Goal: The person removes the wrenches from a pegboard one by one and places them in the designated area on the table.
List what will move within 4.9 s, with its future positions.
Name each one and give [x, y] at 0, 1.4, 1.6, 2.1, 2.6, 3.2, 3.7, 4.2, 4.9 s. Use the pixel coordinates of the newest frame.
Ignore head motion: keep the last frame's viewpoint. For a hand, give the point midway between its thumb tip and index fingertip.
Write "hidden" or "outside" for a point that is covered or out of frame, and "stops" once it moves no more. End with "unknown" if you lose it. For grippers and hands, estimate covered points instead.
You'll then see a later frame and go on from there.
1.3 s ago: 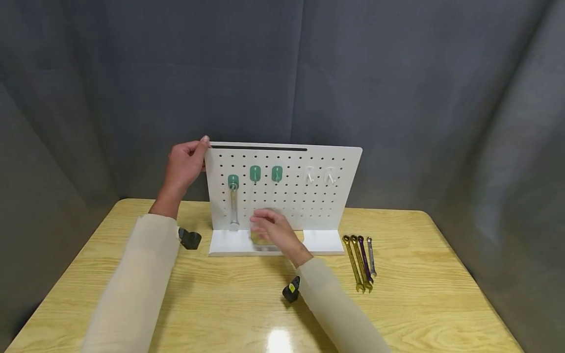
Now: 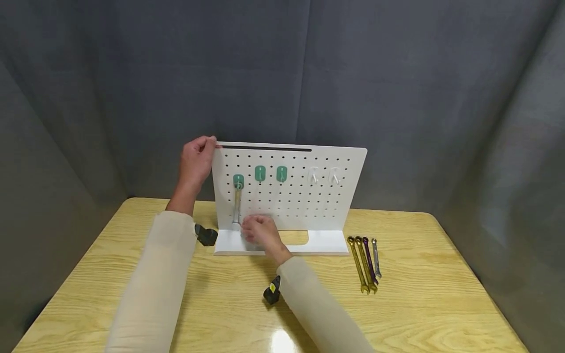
large silver combination wrench: [237, 206] [239, 206] [238, 205] [238, 205] [238, 205] [237, 207] [240, 214] [239, 216] [238, 220]
right hand: [249, 219] [244, 222] [244, 223] [245, 222] [244, 223] [239, 227] [236, 230] [234, 233] [232, 236]

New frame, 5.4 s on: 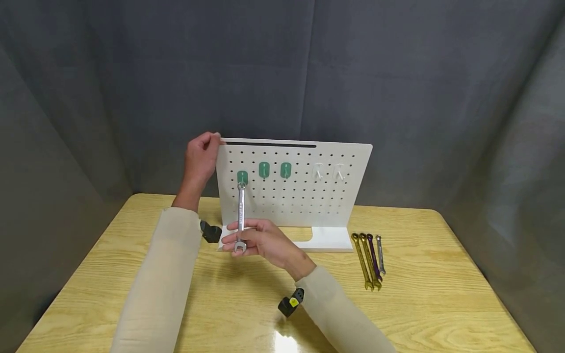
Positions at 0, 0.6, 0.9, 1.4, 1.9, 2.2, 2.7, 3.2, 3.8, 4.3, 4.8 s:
large silver combination wrench: [241, 216] [242, 213] [246, 214] [266, 216] [286, 225] [302, 232] [330, 239] [366, 240] [394, 247] [392, 252] [389, 252]
right hand: [236, 229] [237, 225] [240, 223] [260, 228] [281, 237] [298, 242] [326, 245] [362, 243] [390, 249] stops

